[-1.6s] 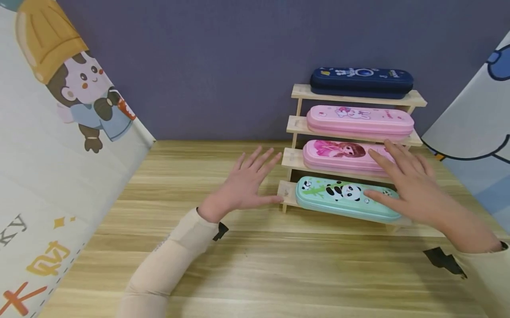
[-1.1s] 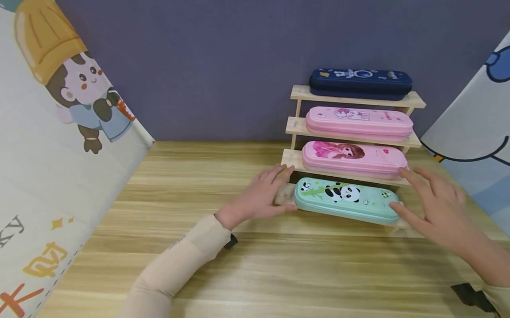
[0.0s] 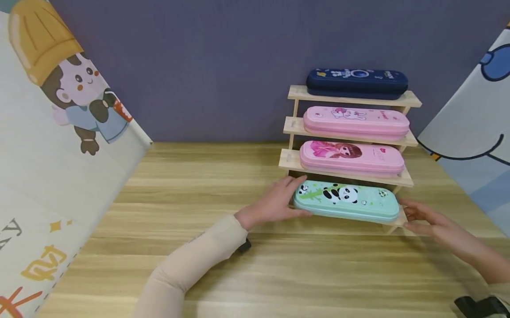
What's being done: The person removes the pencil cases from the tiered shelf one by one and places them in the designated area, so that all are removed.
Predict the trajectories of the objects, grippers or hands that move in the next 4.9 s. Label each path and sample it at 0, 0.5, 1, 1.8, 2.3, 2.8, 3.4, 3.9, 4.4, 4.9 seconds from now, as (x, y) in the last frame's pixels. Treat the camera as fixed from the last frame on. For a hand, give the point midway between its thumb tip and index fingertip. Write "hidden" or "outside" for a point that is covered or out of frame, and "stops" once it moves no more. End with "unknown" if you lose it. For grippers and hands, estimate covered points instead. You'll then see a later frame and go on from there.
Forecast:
mint green panda pencil case: (346, 200) (336, 201) (309, 203) (251, 189) (228, 180) (207, 171) (183, 160) (158, 152) (142, 148) (141, 154)
left hand: (312, 196) (302, 200) (277, 202) (220, 197) (195, 193) (178, 188) (160, 181) (140, 174) (128, 168) (126, 170)

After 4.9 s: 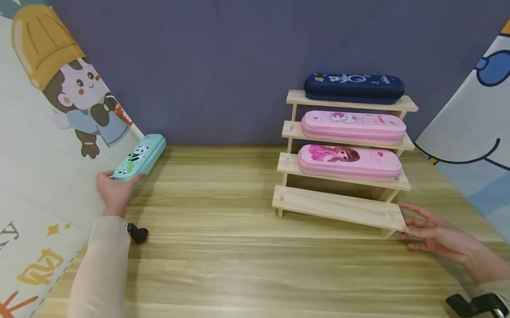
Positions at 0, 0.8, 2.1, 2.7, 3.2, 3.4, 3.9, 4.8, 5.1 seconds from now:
left hand: (125, 173) (133, 182) (126, 164) (185, 144) (233, 144) (249, 149) (282, 155) (311, 156) (313, 159)

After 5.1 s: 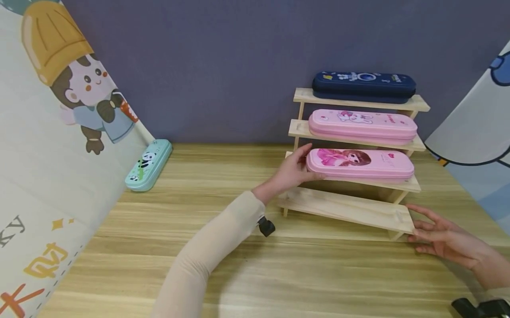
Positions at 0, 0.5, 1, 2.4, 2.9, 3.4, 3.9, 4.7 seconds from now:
pink princess pencil case: (360, 163) (357, 167) (344, 169) (283, 161) (258, 162) (237, 163) (224, 160) (194, 157)
left hand: (320, 159) (317, 165) (307, 171) (247, 172) (223, 175) (204, 177) (194, 175) (175, 173)

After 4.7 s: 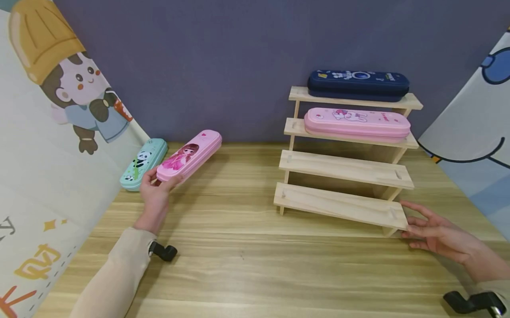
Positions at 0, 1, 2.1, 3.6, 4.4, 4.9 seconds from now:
pink princess pencil case: (190, 156) (171, 160) (167, 162) stops
left hand: (170, 172) (156, 174) (156, 177) (137, 172) (210, 146) (250, 137)

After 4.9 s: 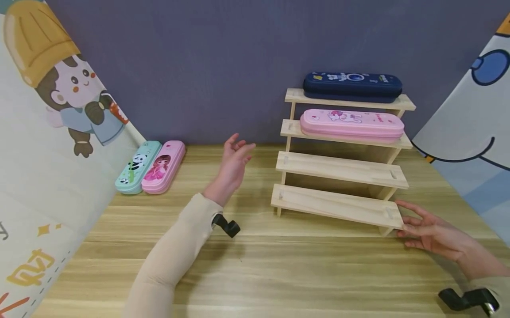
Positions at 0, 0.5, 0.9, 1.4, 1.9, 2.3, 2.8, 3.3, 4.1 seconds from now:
pink bunny pencil case: (352, 124) (352, 124) (352, 124) (352, 124) (356, 127) (356, 130) (350, 131) (339, 127) (317, 127)
left hand: (247, 139) (278, 133) (294, 122) (307, 115) (317, 123) (322, 131) (316, 134) (303, 130) (281, 135)

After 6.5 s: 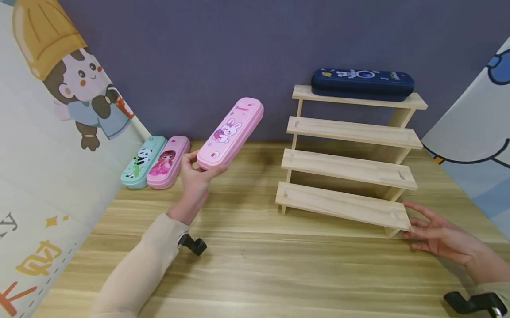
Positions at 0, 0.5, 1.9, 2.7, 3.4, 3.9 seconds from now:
pink bunny pencil case: (231, 133) (216, 143) (191, 163) (192, 161) stops
left hand: (214, 159) (203, 167) (183, 179) (186, 182) (183, 182) (192, 167)

